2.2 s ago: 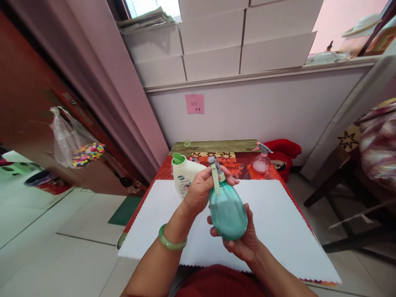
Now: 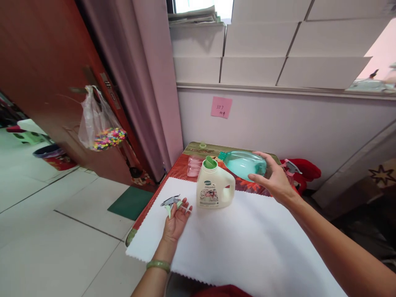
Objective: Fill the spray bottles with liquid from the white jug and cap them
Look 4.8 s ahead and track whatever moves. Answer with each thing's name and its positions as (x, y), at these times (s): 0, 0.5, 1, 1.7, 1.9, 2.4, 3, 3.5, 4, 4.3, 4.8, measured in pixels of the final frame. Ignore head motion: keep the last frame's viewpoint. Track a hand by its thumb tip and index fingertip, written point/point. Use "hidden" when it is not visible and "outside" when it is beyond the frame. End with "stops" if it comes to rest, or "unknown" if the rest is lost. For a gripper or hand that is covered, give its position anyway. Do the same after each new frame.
teal spray bottle body: (244, 165) (238, 161) (239, 158) (245, 155) (246, 153) (244, 152) (238, 151) (235, 150) (230, 151) (226, 149) (216, 143)
right hand: (247, 175)/(253, 154) (244, 171)/(245, 150) (245, 168)/(244, 146) (253, 165)/(249, 140) (253, 163)/(250, 138) (251, 161)/(247, 136) (246, 161)/(240, 136) (243, 160)/(235, 135) (238, 162)/(226, 135) (232, 160)/(224, 131) (217, 153)/(209, 126)

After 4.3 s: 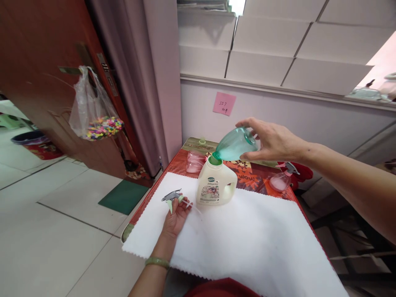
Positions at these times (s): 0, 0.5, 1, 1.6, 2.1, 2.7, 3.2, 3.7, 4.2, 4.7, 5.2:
teal spray bottle body: (236, 145) (226, 138) (240, 157) (242, 212) (265, 215) (274, 212) (273, 225) (267, 216) (265, 221) (273, 224) (181, 192)
gray and pale green spray head: (173, 197) (173, 197) (171, 197) (160, 171) (213, 163) (263, 173) (279, 181) (275, 181) (275, 173) (266, 177) (168, 158)
left hand: (177, 199)/(180, 196) (177, 199)/(180, 196) (176, 199)/(180, 197) (166, 170)/(174, 164) (228, 161)/(227, 160) (278, 177)/(272, 175) (291, 187)/(285, 183) (281, 183)/(278, 181) (281, 184)/(280, 183) (303, 215)/(284, 189) (199, 201)/(180, 181)
right hand: (242, 156)/(235, 127) (228, 149)/(220, 121) (251, 155)/(249, 148) (265, 218)/(255, 198) (287, 234)/(286, 207) (280, 229)/(321, 214) (303, 214)/(267, 226) (273, 235)/(292, 209) (307, 218)/(266, 220) (305, 252)/(279, 213) (251, 237)/(252, 216)

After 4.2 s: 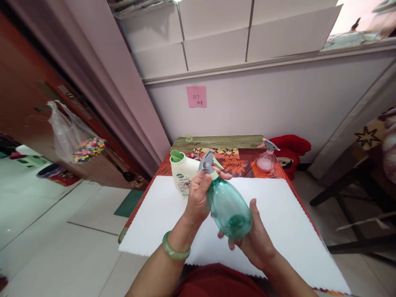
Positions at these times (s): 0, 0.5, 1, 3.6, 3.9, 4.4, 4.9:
teal spray bottle body: (230, 209) (229, 211) (141, 197) (170, 170) stops
gray and pale green spray head: (209, 164) (204, 169) (119, 171) hidden hidden hidden hidden
pink spray bottle body: (265, 163) (265, 163) (265, 163) (263, 159) (261, 158) (231, 219) (219, 206)
gray and pink spray head: (270, 145) (270, 145) (270, 145) (268, 145) (273, 137) (216, 165) (202, 164)
left hand: (211, 174)/(218, 172) (215, 203)/(221, 178) (153, 203)/(141, 188) unknown
right hand: (253, 201)/(223, 208) (233, 235)/(231, 199) (219, 225)/(224, 205) (257, 160)/(272, 157) (254, 160)/(271, 152) (246, 203)/(211, 204) (235, 194)/(205, 209)

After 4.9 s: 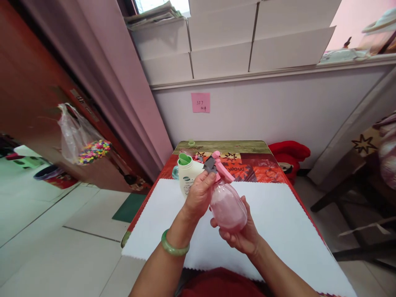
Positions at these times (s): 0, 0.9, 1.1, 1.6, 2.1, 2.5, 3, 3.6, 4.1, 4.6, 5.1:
pink spray bottle body: (228, 207) (225, 206) (223, 205) (224, 207) (228, 203) (209, 176) (189, 163) (185, 159) (183, 157) (187, 153) (191, 151)
gray and pink spray head: (215, 166) (209, 170) (207, 168) (206, 167) (134, 166) (144, 199) (150, 210) stops
left hand: (217, 172)/(224, 175) (212, 172)/(218, 173) (208, 170)/(214, 169) (206, 168)/(214, 172) (139, 167)/(150, 158) (150, 199)/(154, 196) (164, 208)/(164, 203) (164, 208)/(166, 206) stops
right hand: (242, 196)/(213, 211) (244, 195)/(215, 203) (235, 203)/(222, 197) (243, 197)/(216, 201) (242, 197)/(232, 192) (232, 174)/(229, 163) (216, 156)/(216, 150) (206, 150)/(209, 148) (203, 147)/(208, 145) (206, 144)/(211, 141) (210, 142)/(214, 137)

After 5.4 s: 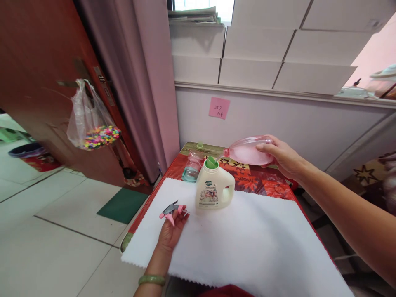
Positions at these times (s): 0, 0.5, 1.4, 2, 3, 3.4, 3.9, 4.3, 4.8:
pink spray bottle body: (251, 152) (252, 147) (252, 145) (247, 145) (239, 146) (231, 147) (224, 143) (222, 145) (233, 155)
right hand: (255, 146)/(253, 140) (256, 143)/(255, 137) (255, 140)/(255, 134) (249, 142)/(250, 134) (238, 146)/(240, 134) (231, 150)/(232, 133) (223, 147)/(222, 129) (220, 151)/(217, 132) (234, 152)/(234, 144)

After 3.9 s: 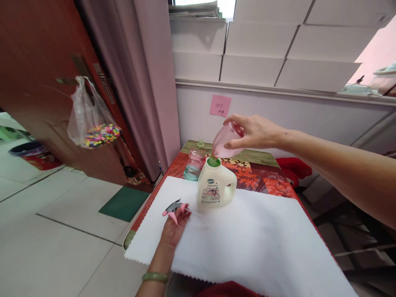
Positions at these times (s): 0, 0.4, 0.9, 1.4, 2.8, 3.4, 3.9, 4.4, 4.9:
pink spray bottle body: (227, 141) (225, 143) (235, 153) (246, 176) (277, 255) (271, 261) (266, 257) (264, 265) (258, 270)
gray and pink spray head: (174, 208) (174, 208) (174, 208) (173, 205) (234, 218) (241, 216) (231, 218) (228, 221) (227, 222)
left hand: (179, 208)/(181, 206) (179, 208)/(181, 206) (180, 207)/(181, 206) (178, 204)/(181, 203) (246, 217)/(246, 217) (253, 224)/(256, 219) (245, 222)/(245, 218) (243, 227)/(242, 220) (237, 229)/(240, 226)
right hand: (226, 145)/(225, 126) (223, 149)/(220, 130) (237, 150)/(237, 141) (258, 170)/(246, 166) (269, 275)/(297, 247) (280, 244)/(250, 256) (256, 284)/(271, 239) (283, 280)/(258, 241) (275, 265)/(242, 253)

